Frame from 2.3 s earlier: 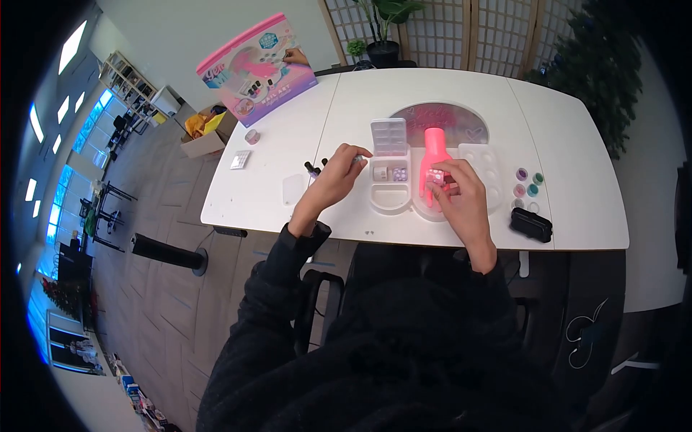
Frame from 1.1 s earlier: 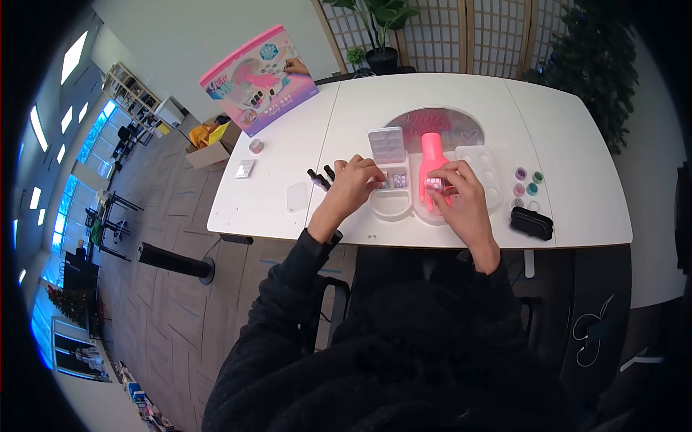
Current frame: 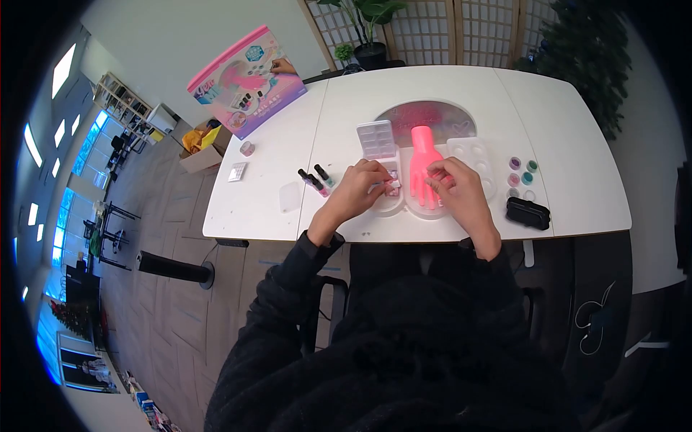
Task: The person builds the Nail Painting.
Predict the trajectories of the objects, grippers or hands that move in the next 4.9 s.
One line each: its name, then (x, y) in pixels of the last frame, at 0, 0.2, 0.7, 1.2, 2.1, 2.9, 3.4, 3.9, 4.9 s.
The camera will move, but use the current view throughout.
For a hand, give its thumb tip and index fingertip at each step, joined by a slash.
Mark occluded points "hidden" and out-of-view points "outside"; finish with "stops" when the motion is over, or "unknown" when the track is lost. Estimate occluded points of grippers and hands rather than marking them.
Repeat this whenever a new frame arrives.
left hand: (386, 186)/(390, 176) (384, 177)/(386, 166) (390, 180)/(390, 174) (386, 177)/(385, 173) (390, 178)/(393, 169) (376, 182)/(389, 177) (375, 186)/(381, 179) (286, 163)/(287, 151) (301, 170)/(299, 164)
right hand: (427, 177)/(432, 166) (426, 184)/(428, 174) (428, 186)/(428, 178) (429, 188)/(428, 179) (430, 190)/(426, 182) (431, 191)/(426, 180) (431, 193)/(426, 182) (425, 199)/(425, 185) (428, 199)/(427, 189)

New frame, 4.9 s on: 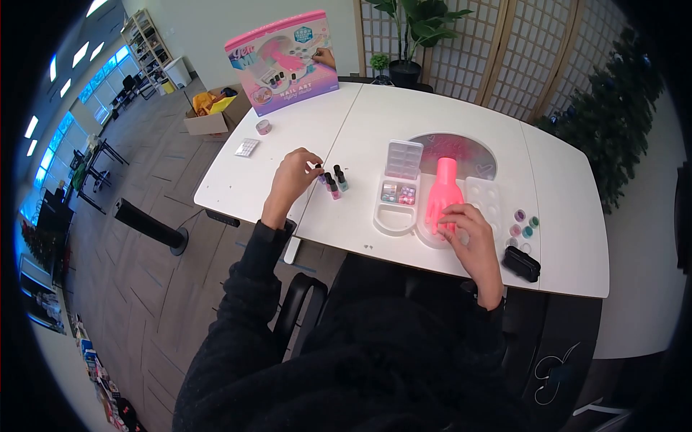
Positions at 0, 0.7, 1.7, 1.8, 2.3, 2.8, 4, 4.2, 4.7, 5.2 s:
purple nail polish bottle: (320, 174) (385, 201) (389, 208) stops
magenta nail polish bottle: (329, 181) hidden hidden hidden (327, 181) (323, 180) (395, 208) (404, 208) (398, 208) (395, 211)
left hand: (319, 166)/(318, 159) (383, 199)/(390, 187) (327, 166)/(334, 159) (328, 169)/(334, 160) (328, 173)/(330, 161) (320, 175)/(330, 157) (395, 202)/(399, 192) (404, 206)/(408, 196) (399, 205)/(404, 195) (402, 201)/(407, 188)
right hand: (442, 229)/(444, 220) (449, 228)/(451, 220) (456, 230)/(457, 220) (456, 230)/(456, 219) (455, 232)/(454, 223) (457, 231)/(458, 223) (442, 237)/(442, 227) (434, 241)/(434, 231) (442, 239)/(442, 230) (441, 237)/(441, 229)

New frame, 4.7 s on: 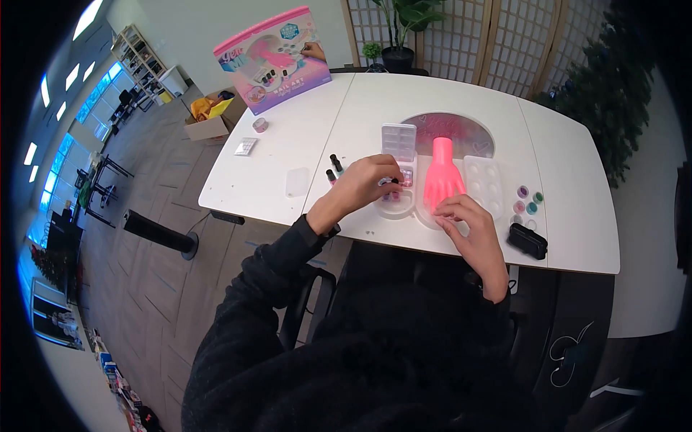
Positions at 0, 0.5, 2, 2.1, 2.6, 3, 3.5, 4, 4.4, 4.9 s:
silver nail polish bottle: (334, 160) (334, 160) (370, 160) (390, 176) (406, 190) stops
pink nail polish bottle: (332, 178) (332, 178) (332, 178) (332, 178) (332, 178) (332, 178) (332, 178) (330, 177) (333, 177) (338, 194)
teal nail polish bottle: (339, 168) (339, 168) (339, 168) (339, 168) (339, 168) (339, 168) (339, 168) (339, 168) (349, 176) (354, 177)
left hand: (396, 188)/(400, 178) (398, 184)/(401, 171) (350, 152)/(365, 144) (372, 167)/(388, 158) (399, 195)/(412, 182) (347, 165)/(349, 144) (335, 179)/(341, 154) (330, 183)/(338, 157) (340, 182)/(346, 170) (349, 183)/(355, 174)
right hand: (441, 219)/(440, 209) (440, 217)/(439, 209) (446, 219)/(445, 210) (444, 219)/(443, 211) (449, 220)/(448, 211) (453, 217)/(454, 208) (454, 218)/(455, 210) (457, 219)/(452, 209) (452, 219)/(449, 211) (446, 220)/(442, 211)

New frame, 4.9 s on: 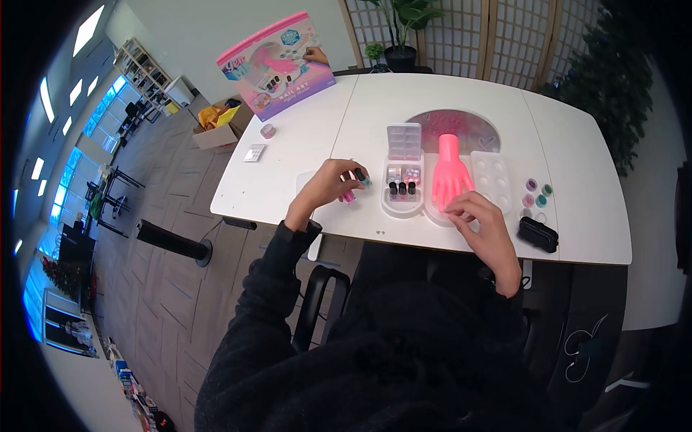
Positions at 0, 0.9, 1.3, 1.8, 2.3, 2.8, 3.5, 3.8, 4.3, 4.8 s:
pink nail polish bottle: (347, 195) (377, 217) (386, 200) (396, 194) stops
teal nail polish bottle: (362, 178) (427, 198) (424, 204) (423, 196) (408, 200) stops
clear plastic lid: (304, 180) (304, 180) (304, 180) (304, 180) (304, 180) (304, 180) (318, 186) (339, 178) (393, 173) (399, 171)
left hand: (358, 185)/(363, 174) (394, 197)/(376, 205) (381, 202)/(385, 192) (391, 196)/(400, 184) (389, 202)/(399, 192) (374, 185)/(382, 175) (327, 195)/(313, 164) (335, 190)/(328, 157) (382, 182)/(398, 159) (392, 180)/(406, 163)
right hand: (455, 216)/(450, 207) (429, 205)/(424, 186) (422, 210)/(422, 192) (421, 205)/(421, 180) (412, 202)/(407, 186) (413, 201)/(412, 188) (437, 192)/(437, 185) (446, 196)/(447, 188) stops

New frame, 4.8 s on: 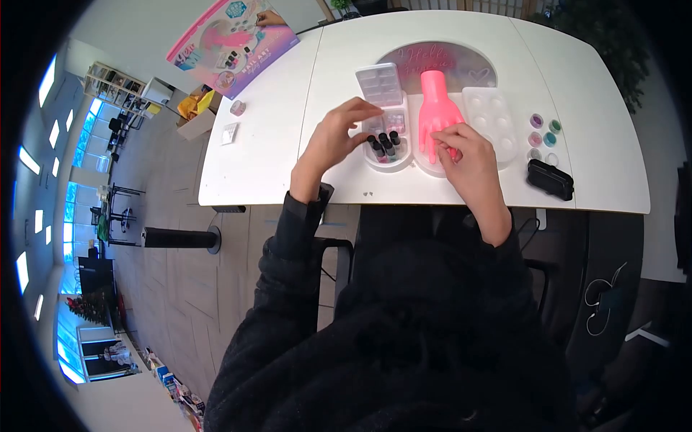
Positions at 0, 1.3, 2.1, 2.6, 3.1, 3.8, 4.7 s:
purple glitter pot: (536, 121) (536, 121) (532, 121) (530, 122) (480, 112) (471, 108) (474, 106)
left hand: (371, 134)/(383, 111) (445, 147)/(452, 116) (445, 138)/(448, 119) (445, 139)/(448, 116) (447, 140)/(452, 119) (447, 138)/(451, 119) (450, 144)/(454, 118)
right hand: (441, 146)/(434, 133) (469, 156)/(470, 133) (529, 114)/(533, 120) (533, 121)/(527, 113) (488, 115)/(476, 100) (475, 112)/(470, 100) (565, 140)/(563, 123)

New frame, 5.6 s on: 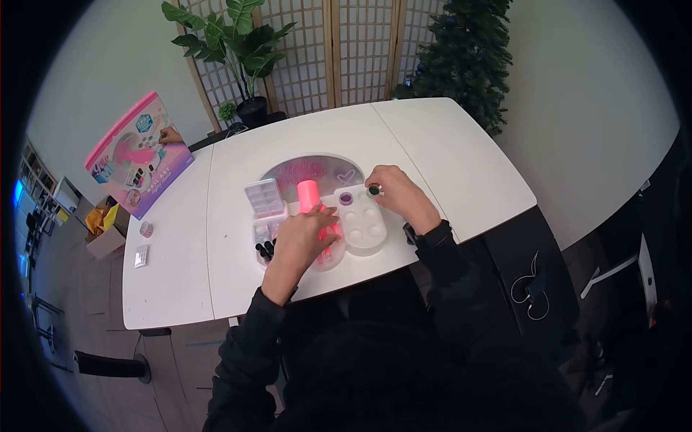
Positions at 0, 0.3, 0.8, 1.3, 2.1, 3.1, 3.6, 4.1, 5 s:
teal glitter pot: (417, 200) (417, 200) (413, 198) (388, 188) (420, 187) (370, 201) (370, 204) stops
right hand: (378, 195)/(368, 184) (369, 195)/(365, 188) (416, 195)/(411, 187) (390, 192)/(385, 179) (414, 191)/(414, 180) (364, 205)/(362, 193) (352, 214)/(346, 205) (377, 210)/(365, 197) (375, 208)/(376, 203)

